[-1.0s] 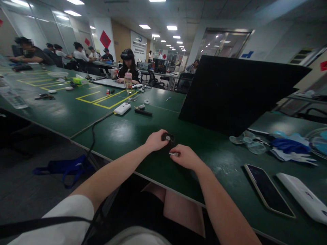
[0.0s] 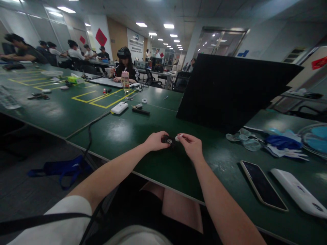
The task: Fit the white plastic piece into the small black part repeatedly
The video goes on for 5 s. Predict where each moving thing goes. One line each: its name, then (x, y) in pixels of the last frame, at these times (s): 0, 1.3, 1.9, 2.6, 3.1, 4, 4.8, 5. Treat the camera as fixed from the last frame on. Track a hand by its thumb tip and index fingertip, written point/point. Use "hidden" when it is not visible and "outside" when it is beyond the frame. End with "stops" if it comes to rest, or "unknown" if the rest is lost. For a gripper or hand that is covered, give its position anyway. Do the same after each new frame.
small black plastic housing: (168, 141) (148, 127) (119, 119) (112, 120) (125, 112) (168, 132) (154, 124) (161, 129)
white plastic piece with stem: (178, 137) (154, 126) (125, 118) (124, 124) stops
small round white gear: (170, 141) (150, 128) (133, 127) (117, 125) stops
left hand: (169, 145)/(169, 137) (150, 132)/(147, 126) (123, 122)/(118, 117) (112, 120)/(113, 115) (129, 113)/(124, 111) (170, 134)/(166, 128) (157, 123)/(152, 121) (164, 128)/(159, 126)
right hand: (178, 137)/(178, 134) (182, 136)/(181, 135) (182, 136)/(180, 137) (182, 136)/(179, 138) (183, 135)/(178, 139) (203, 130)/(191, 135) (202, 131)/(191, 136) (182, 137)/(181, 138)

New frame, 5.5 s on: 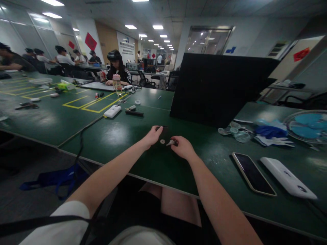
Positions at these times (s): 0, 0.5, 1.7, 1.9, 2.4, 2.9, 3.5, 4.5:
small black plastic housing: (162, 130) (155, 135) (159, 140) stops
white plastic piece with stem: (171, 142) hidden (166, 149) (166, 149) (169, 142) (169, 140) (169, 136) (165, 140)
left hand: (162, 127)/(161, 127) (155, 139)/(155, 130) (161, 145)/(161, 136) (161, 145)/(161, 136) (159, 143)/(158, 135) (159, 143)/(158, 135) (161, 145)/(160, 137) (161, 146)/(160, 137)
right hand: (172, 145)/(170, 139) (161, 143)/(161, 143) (166, 139)/(166, 140) (166, 142)/(164, 142) (170, 141)/(168, 138) (172, 144)/(174, 140) (169, 136)/(169, 134) (192, 128)/(182, 135)

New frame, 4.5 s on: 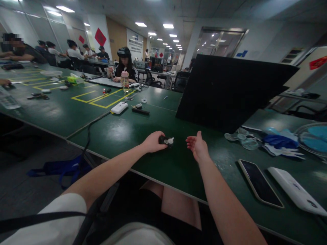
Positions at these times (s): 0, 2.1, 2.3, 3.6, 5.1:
small black plastic housing: (165, 141) hidden (156, 126) (163, 133) (165, 138)
white plastic piece with stem: (171, 141) hidden hidden (173, 149) (181, 139)
right hand: (199, 131)/(188, 138) (190, 135)/(188, 137) (199, 132)/(191, 136) (176, 143)/(176, 143) (179, 141)/(176, 137)

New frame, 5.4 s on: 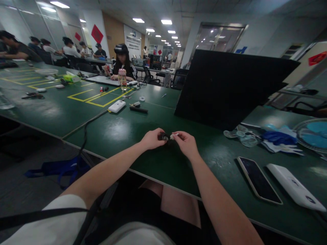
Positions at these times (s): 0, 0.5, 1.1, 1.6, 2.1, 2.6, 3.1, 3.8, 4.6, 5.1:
small black plastic housing: (163, 137) (163, 138) (163, 138) (163, 138) (139, 125) (119, 120) (115, 108) (132, 116) (186, 144) (156, 126)
white plastic piece with stem: (173, 136) (171, 138) (171, 138) (171, 138) (146, 126) (124, 122) (124, 122) hidden hidden (174, 145)
left hand: (165, 142)/(164, 134) (166, 143)/(165, 134) (166, 143)/(165, 135) (166, 143)/(165, 135) (141, 129)/(140, 122) (119, 124)/(122, 118) (119, 111)/(112, 105) (134, 117)/(130, 113) (187, 147)/(185, 138) (156, 130)/(154, 122)
right hand: (173, 135)/(172, 133) (172, 135)/(172, 135) (199, 128)/(187, 133) (198, 128)/(187, 133) (198, 129)/(187, 133) (198, 129)/(187, 133) (198, 129)/(187, 133) (198, 129)/(186, 133) (210, 131)/(195, 133) (176, 141)/(175, 140)

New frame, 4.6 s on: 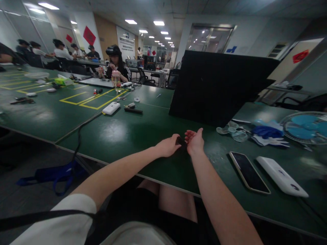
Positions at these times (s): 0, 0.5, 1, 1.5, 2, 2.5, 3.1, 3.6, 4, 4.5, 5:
small black plastic housing: (181, 142) (151, 126) (156, 133) (157, 134) (158, 134) (158, 136) stops
white plastic piece with stem: hidden (169, 144) (168, 145) (165, 146) (165, 146) (165, 146) (173, 136) (165, 138) stops
small round white gear: hidden hidden hidden (170, 140) (165, 133) (161, 137) (159, 137) stops
left hand: (182, 145)/(180, 136) (151, 130)/(149, 122) (156, 137)/(156, 127) (157, 137)/(158, 128) (157, 138)/(158, 129) (160, 141)/(161, 132) (159, 140)/(158, 132) (160, 143)/(159, 135) stops
right hand: (203, 128)/(189, 131) (171, 139)/(171, 139) (171, 141)/(171, 140) (170, 140)/(171, 135) (166, 134)/(166, 133) (164, 134)/(163, 132) (171, 138)/(171, 136) (165, 137)/(165, 137) (182, 127)/(176, 132) (188, 127)/(181, 135) (189, 127)/(182, 134)

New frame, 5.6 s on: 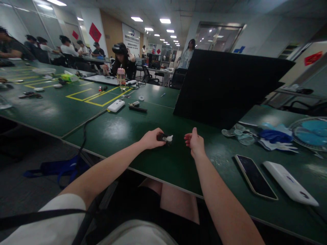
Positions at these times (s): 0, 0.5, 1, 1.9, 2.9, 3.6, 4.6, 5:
small black plastic housing: (162, 137) (141, 127) (120, 119) (137, 119) (190, 141) (161, 129) (166, 138) (166, 138)
white plastic piece with stem: (170, 138) (147, 126) (125, 122) hidden hidden hidden (193, 150) (193, 147)
small round white gear: (165, 139) (141, 136) (119, 133) hidden hidden (176, 150) (167, 139) (167, 138)
left hand: (164, 143)/(163, 135) (143, 131)/(140, 123) (119, 124)/(123, 119) (138, 120)/(134, 115) (192, 144)/(188, 137) (161, 133)/(160, 124) (166, 143)/(166, 134) (166, 142)/(166, 134)
right hand: (194, 128)/(186, 135) (194, 128)/(186, 135) (194, 128)/(186, 136) (193, 128)/(186, 135) (215, 125)/(198, 131) (175, 151)/(176, 149) (191, 133)/(194, 136) (191, 148)/(190, 146)

